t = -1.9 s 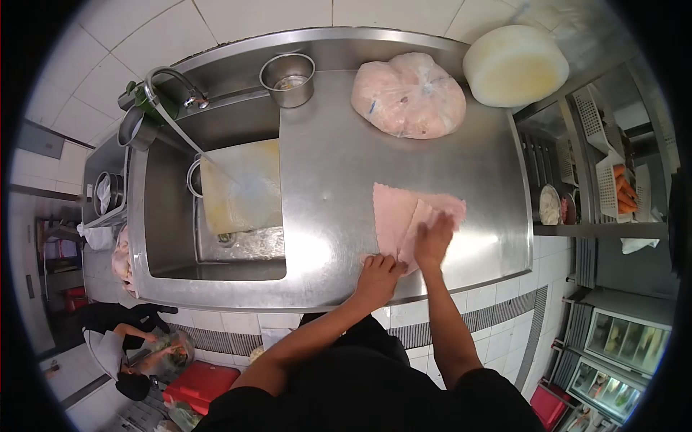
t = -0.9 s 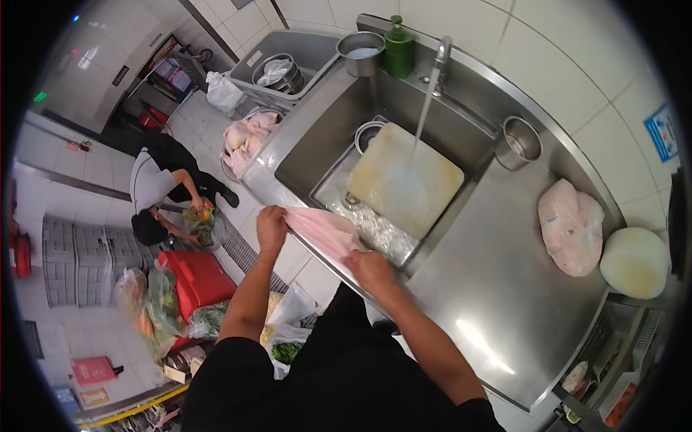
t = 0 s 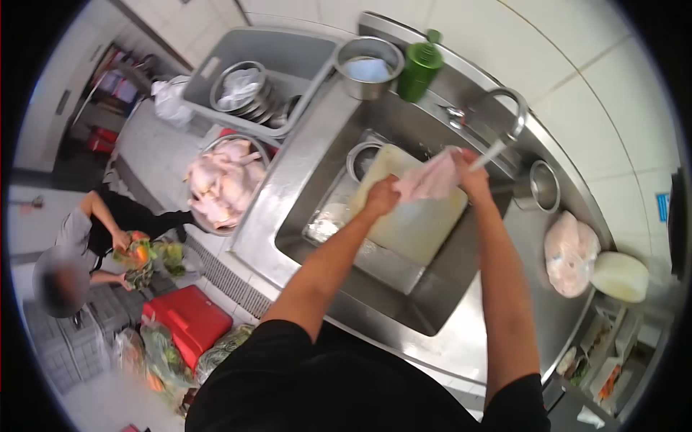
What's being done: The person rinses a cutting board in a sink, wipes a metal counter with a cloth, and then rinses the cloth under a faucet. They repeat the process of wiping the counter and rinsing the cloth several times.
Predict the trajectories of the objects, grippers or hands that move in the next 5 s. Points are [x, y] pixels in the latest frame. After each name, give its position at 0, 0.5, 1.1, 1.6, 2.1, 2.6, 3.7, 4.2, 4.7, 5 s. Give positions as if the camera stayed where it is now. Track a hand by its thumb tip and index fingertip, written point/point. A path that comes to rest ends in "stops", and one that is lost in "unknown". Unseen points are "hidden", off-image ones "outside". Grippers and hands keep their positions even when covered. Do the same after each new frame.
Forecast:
pink cloth: [430, 177] [440, 182] [446, 183] [471, 194] [475, 151] [443, 161] [401, 251] [458, 295] [513, 362] [545, 407]
left hand: [393, 189]/[392, 182] [450, 181]/[448, 179] [465, 162]/[462, 156] [470, 194]/[474, 177] [465, 176]/[475, 138] [431, 151]/[437, 145] [405, 258]/[400, 261] [455, 280]/[455, 280] [480, 344]/[485, 342] [523, 386]/[527, 381]
right hand: [452, 153]/[457, 153] [449, 152]/[441, 141] [456, 165]/[459, 163] [463, 209]/[474, 187] [502, 174]/[492, 147] [428, 166]/[431, 154] [402, 261]/[408, 255] [464, 301]/[462, 287] [546, 366]/[546, 359] [552, 400]/[554, 392]

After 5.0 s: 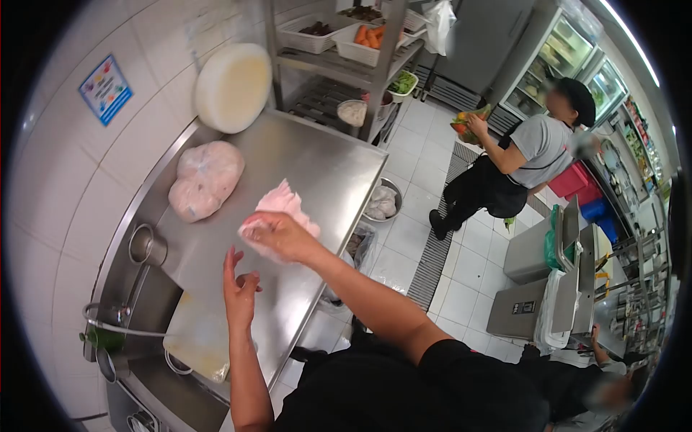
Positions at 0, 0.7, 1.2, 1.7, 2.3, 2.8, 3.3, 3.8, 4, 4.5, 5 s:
pink cloth: [281, 219] [375, 164] [309, 220] [188, 283] [252, 329] [165, 287] [253, 259] [289, 213] [289, 156] [270, 119] [280, 122]
left hand: [250, 273]/[246, 268] [331, 153]/[322, 151] [339, 218]/[325, 202] [184, 274]/[169, 276] [240, 329]/[232, 330] [170, 286]/[170, 278] [278, 252]/[260, 240] [313, 209]/[291, 198] [306, 157]/[290, 145] [280, 114]/[269, 108] [290, 118]/[278, 112]
right hand: [250, 228]/[246, 224] [398, 123]/[400, 102] [405, 294]/[406, 297] [397, 286]/[396, 286] [361, 275]/[361, 275] [390, 284]/[390, 285] [400, 286]/[399, 287] [382, 176]/[380, 177] [366, 152]/[365, 152] stops

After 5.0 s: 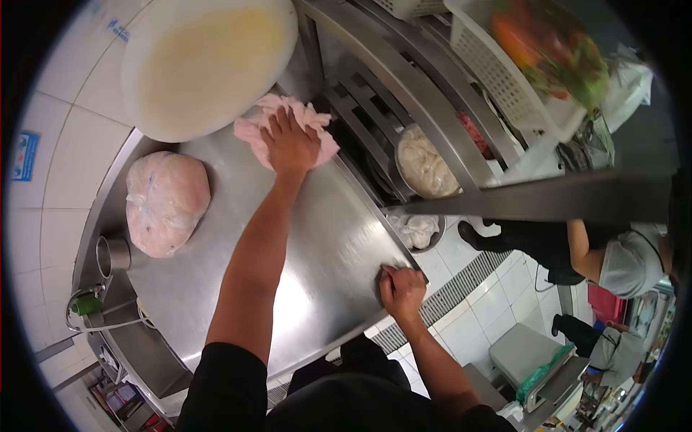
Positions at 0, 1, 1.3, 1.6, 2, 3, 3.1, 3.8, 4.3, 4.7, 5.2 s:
pink cloth: [285, 132] [197, 391] [174, 413] [191, 380] [246, 308] [269, 120] [272, 130] [171, 281] [214, 323] [227, 383] [151, 401]
left hand: [308, 128]/[291, 108] [207, 399]/[196, 390] [165, 408]/[164, 398] [197, 395]/[179, 377] [263, 319]/[261, 298] [295, 112]/[282, 94] [304, 122]/[290, 103] [183, 279]/[168, 268] [243, 330]/[228, 312] [239, 392]/[228, 384] [145, 396]/[143, 396]
right hand: [388, 275]/[388, 270] [383, 387]/[381, 385] [371, 389]/[369, 387] [375, 391]/[374, 389] [374, 373]/[373, 368] [378, 290]/[378, 284] [378, 290]/[379, 284] [430, 337]/[424, 336] [410, 342]/[409, 342] [376, 342]/[378, 337] [287, 400]/[292, 397]

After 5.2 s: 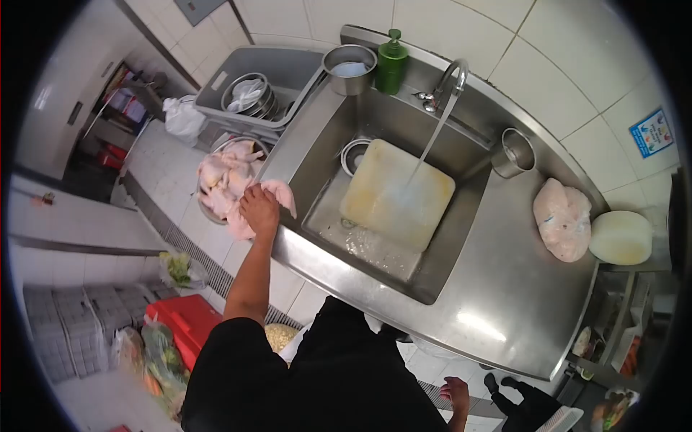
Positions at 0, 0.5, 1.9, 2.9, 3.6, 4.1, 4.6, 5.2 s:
pink cloth: [263, 205] [434, 157] [429, 144] [414, 126] [408, 110] [447, 84] [414, 68] [364, 211]
left hand: [268, 191]/[260, 186] [427, 150]/[426, 149] [419, 130]/[426, 123] [406, 140]/[407, 127] [408, 135]/[416, 122] [452, 80]/[454, 63] [415, 82]/[412, 82] [356, 210]/[358, 206]
right hand: [452, 379]/[447, 378] [421, 256]/[418, 258] [433, 125]/[431, 123] [430, 109]/[427, 107] [414, 111]/[413, 103] [425, 75]/[429, 82] [420, 77]/[424, 74] [367, 225]/[367, 220]

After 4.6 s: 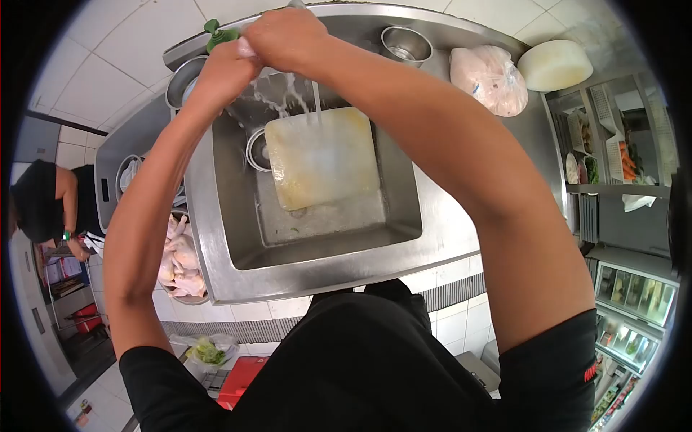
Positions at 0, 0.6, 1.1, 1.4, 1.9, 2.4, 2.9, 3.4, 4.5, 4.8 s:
pink cloth: [248, 49] [303, 208] [529, 180] [542, 169] [529, 174] [536, 106] [560, 168] [556, 212] [486, 233] [363, 263]
left hand: [258, 63]/[256, 64] [296, 215]/[295, 209] [450, 183]/[447, 186] [479, 137]/[478, 136] [536, 185]/[532, 164] [540, 109]/[541, 98] [564, 177]/[566, 161] [549, 231]/[557, 224] [485, 250]/[486, 236] [356, 260]/[348, 257]
right hand: [259, 53]/[261, 46] [315, 219]/[312, 214] [563, 163]/[557, 156] [580, 181]/[578, 173] [550, 209]/[553, 205] [550, 207]/[555, 204] [557, 210]/[559, 212] [566, 243]/[562, 244] [501, 271]/[498, 274] [491, 263]/[488, 264]

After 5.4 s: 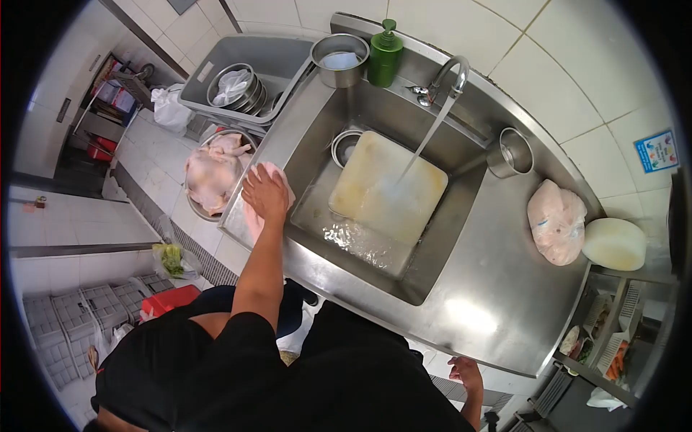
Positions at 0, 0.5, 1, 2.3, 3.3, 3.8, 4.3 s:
pink cloth: [266, 197] [281, 163] [284, 165] [423, 153] [416, 140] [418, 122] [429, 145]
left hand: [274, 174]/[259, 167] [301, 140]/[288, 129] [302, 143]/[294, 134] [421, 127]/[411, 128] [430, 113]/[431, 111] [405, 109]/[415, 101] [424, 151]/[424, 136]
right hand: [454, 360]/[448, 365] [468, 330]/[473, 324] [454, 338]/[466, 326] unknown

